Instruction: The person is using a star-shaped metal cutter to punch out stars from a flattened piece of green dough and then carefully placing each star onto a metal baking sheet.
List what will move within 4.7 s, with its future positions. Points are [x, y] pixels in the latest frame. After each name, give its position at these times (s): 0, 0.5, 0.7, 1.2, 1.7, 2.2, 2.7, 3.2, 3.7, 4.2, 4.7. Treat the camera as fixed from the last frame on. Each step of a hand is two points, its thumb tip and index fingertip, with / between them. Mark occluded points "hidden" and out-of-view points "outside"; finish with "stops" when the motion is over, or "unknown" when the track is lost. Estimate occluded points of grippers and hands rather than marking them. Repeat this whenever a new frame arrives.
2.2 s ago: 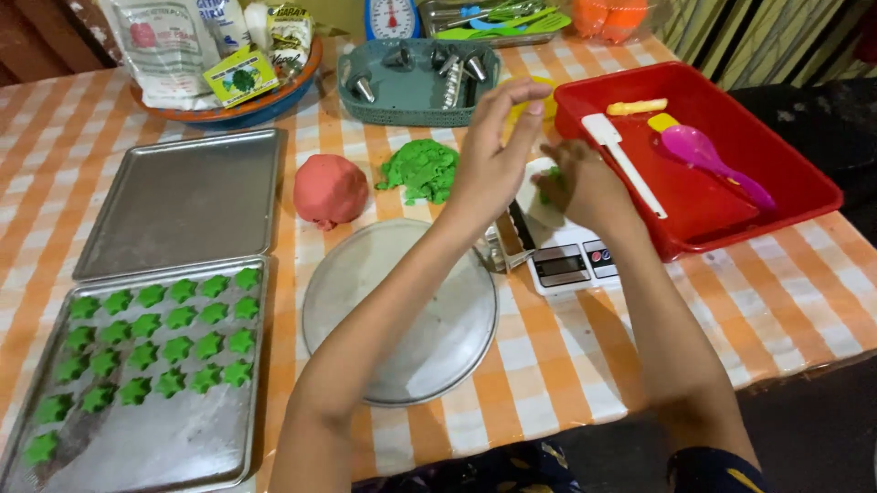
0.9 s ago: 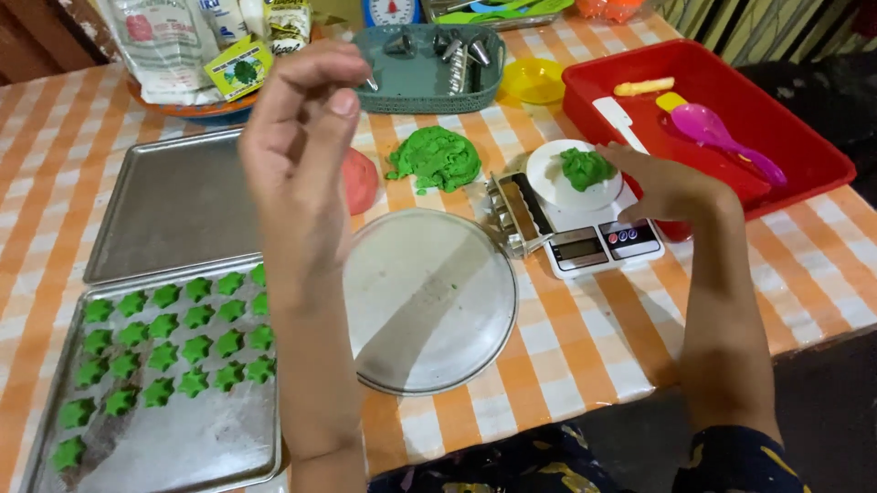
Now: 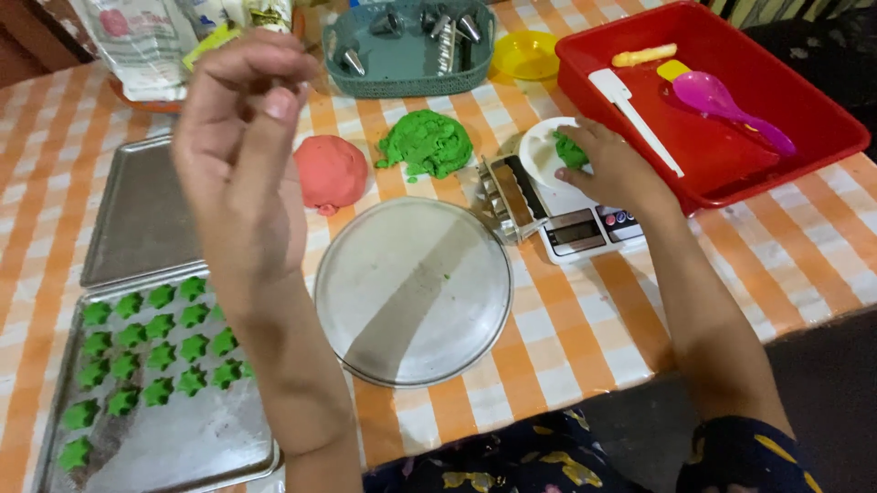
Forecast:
small green dough ball: [571, 151] [420, 134] [432, 147] [461, 178] [371, 222] [384, 194] [361, 173] [397, 239] [374, 228] [398, 210] [413, 179]
left hand: [285, 93]/[286, 67] [333, 124]/[376, 34] [289, 102]/[338, 19] [532, 160]/[501, 100] [277, 82]/[340, 145] [416, 185]/[446, 75] [351, 130]/[314, 82] [350, 138]/[450, 61] [283, 101]/[360, 11] [319, 103]/[449, 84] [413, 114]/[435, 141]
right hand: [559, 173]/[560, 127] [416, 158]/[397, 96] [339, 184]/[370, 201] [458, 96]/[451, 40] [407, 216]/[393, 188] [408, 143]/[429, 183] [392, 223]/[385, 155] [490, 191]/[422, 222] [397, 174]/[372, 194] [421, 120]/[435, 183] [472, 138]/[444, 150]

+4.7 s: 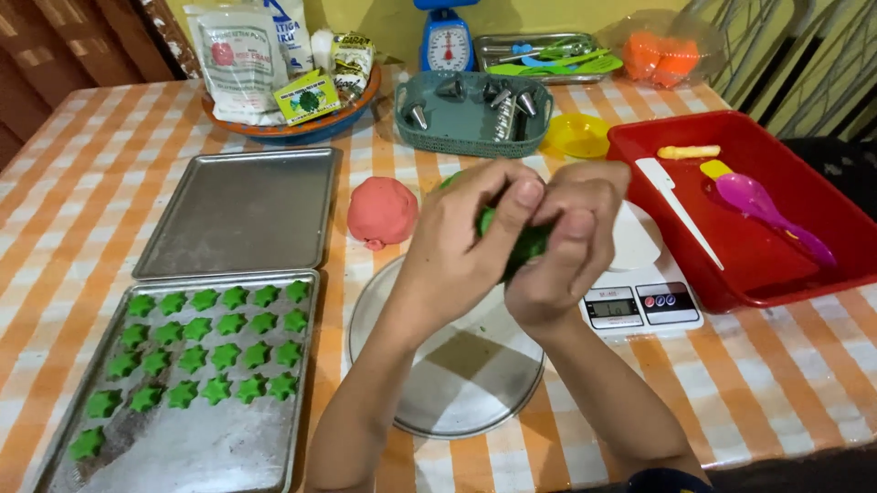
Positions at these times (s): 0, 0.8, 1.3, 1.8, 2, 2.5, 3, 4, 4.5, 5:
small green dough ball: [515, 240] [493, 259] [500, 253] [483, 280] [470, 274] [513, 254] [495, 226] [466, 267] [515, 238] [485, 240]
left hand: [532, 185]/[533, 208] [510, 183]/[494, 234] [462, 152]/[490, 219] [498, 206]/[539, 107] [468, 179]/[508, 101] [530, 235]/[553, 157] [479, 172]/[504, 182] [408, 143]/[453, 101] [575, 268]/[583, 157] [442, 171]/[481, 189]
right hand: [581, 213]/[541, 218] [574, 188]/[519, 156] [585, 225]/[515, 233] [524, 212]/[496, 223] [503, 225]/[481, 231] [557, 208]/[542, 254] [515, 238]/[500, 183] [483, 195]/[447, 237] [588, 140]/[520, 138] [555, 220]/[506, 215]

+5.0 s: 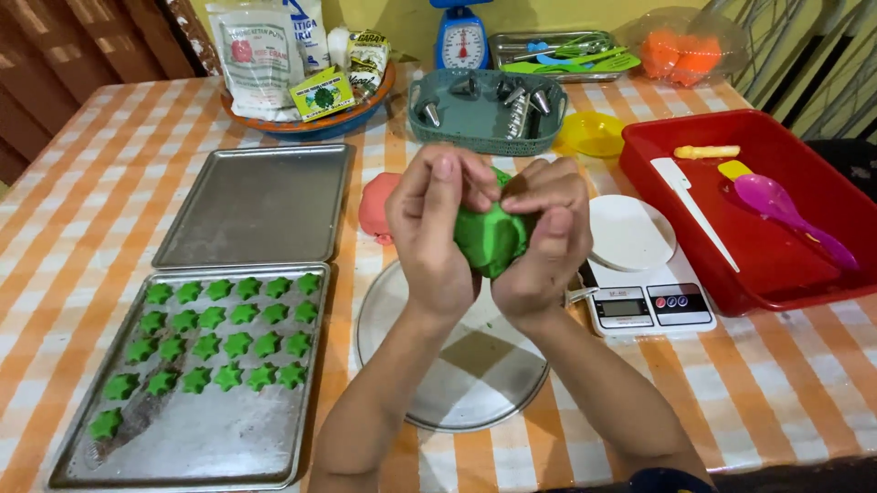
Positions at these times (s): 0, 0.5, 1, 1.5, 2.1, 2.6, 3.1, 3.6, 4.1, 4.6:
small green dough ball: [489, 233] [495, 239] [503, 230] [478, 206] [465, 211] [481, 212] [473, 227] [476, 186] [503, 221] [467, 238]
left hand: [448, 163]/[487, 182] [492, 172]/[510, 115] [538, 270]/[535, 142] [461, 230]/[468, 215] [468, 215]/[476, 210] [494, 241]/[504, 188] [497, 315]/[485, 206] [475, 207]/[496, 145] [467, 146]/[531, 180] [429, 168]/[480, 77]
right hand: [560, 213]/[512, 209] [514, 167]/[474, 173] [558, 146]/[498, 205] [479, 239]/[451, 119] [496, 200]/[440, 159] [466, 235]/[473, 97] [457, 253]/[422, 159] [505, 133]/[461, 138] [537, 164]/[527, 204] [477, 193]/[450, 194]

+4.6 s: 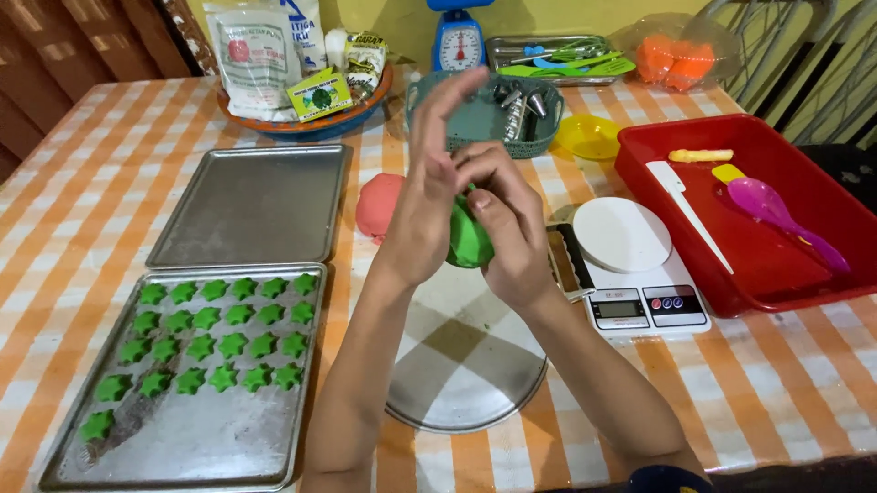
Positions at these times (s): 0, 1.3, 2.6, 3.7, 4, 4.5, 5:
small green dough ball: [469, 236] [489, 202] [436, 204] [469, 187] [466, 208] [486, 209] [461, 242]
left hand: [432, 165]/[482, 75] [537, 236]/[516, 173] [477, 180]/[493, 153] [500, 161]/[524, 141] [475, 173]/[480, 107] [442, 142]/[445, 76] [417, 135]/[453, 108]
right hand: [479, 191]/[451, 192] [565, 168]/[493, 116] [441, 227]/[461, 221] [466, 197]/[465, 171] [498, 263]/[497, 108] [514, 160]/[540, 84] [468, 195]/[471, 238]

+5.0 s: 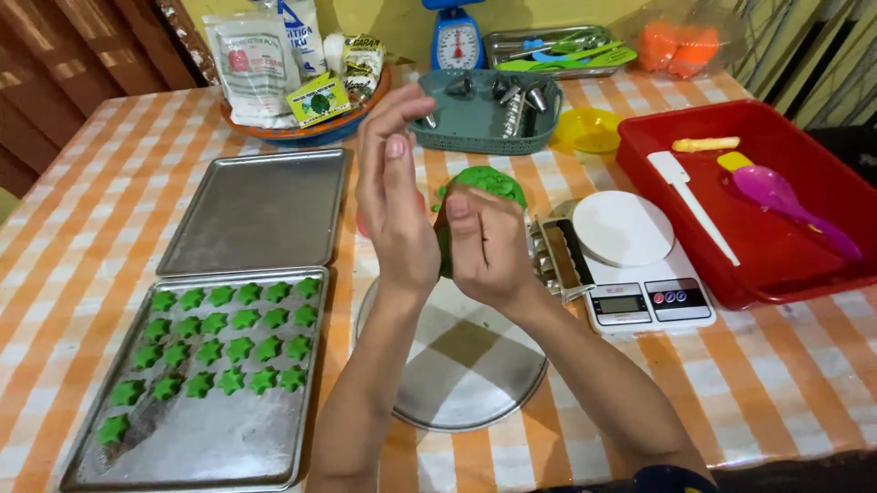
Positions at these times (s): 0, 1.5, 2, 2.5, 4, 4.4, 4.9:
small green dough ball: [447, 244] [497, 196] [493, 253] [496, 230] [453, 194] [488, 229] [473, 235]
left hand: [396, 141]/[433, 113] [485, 207]/[497, 161] [479, 199]/[530, 136] [363, 126]/[452, 98] [424, 139]/[450, 124] [538, 243]/[543, 217] [443, 153]/[490, 127]
right hand: [453, 198]/[460, 239] [542, 147]/[521, 139] [545, 160]/[505, 223] [556, 141]/[520, 206] [502, 186]/[482, 173] [533, 141]/[508, 180] [551, 162]/[494, 167]

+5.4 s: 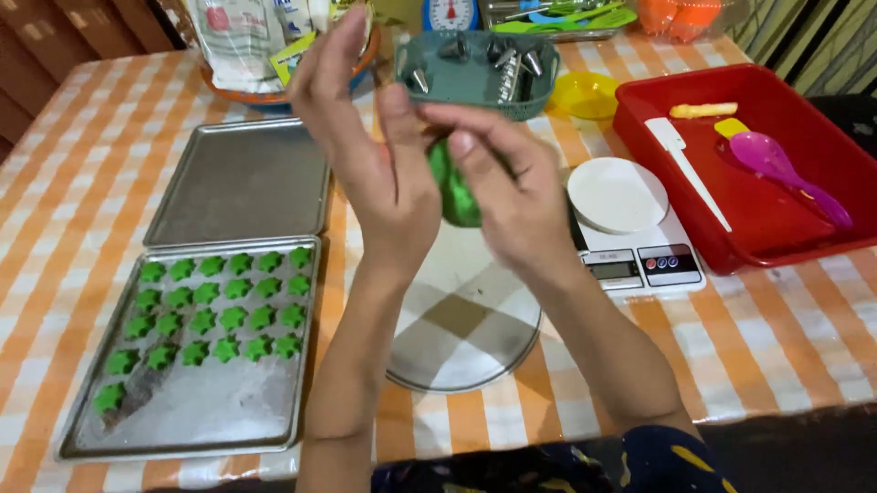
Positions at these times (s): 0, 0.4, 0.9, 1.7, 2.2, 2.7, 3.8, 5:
small green dough ball: [456, 182] [468, 283] [436, 271] [441, 269] [445, 267] [470, 270] hidden [457, 255]
left hand: [386, 95]/[355, 24] [499, 317]/[497, 243] [454, 368]/[413, 310] [450, 371]/[420, 316] stops
right hand: [454, 141]/[431, 111] [467, 262]/[464, 278] [408, 274]/[399, 251] [358, 341]/[351, 291] [379, 252]/[378, 223] [442, 244]/[439, 202] [361, 316]/[341, 250] [403, 227]/[416, 172]

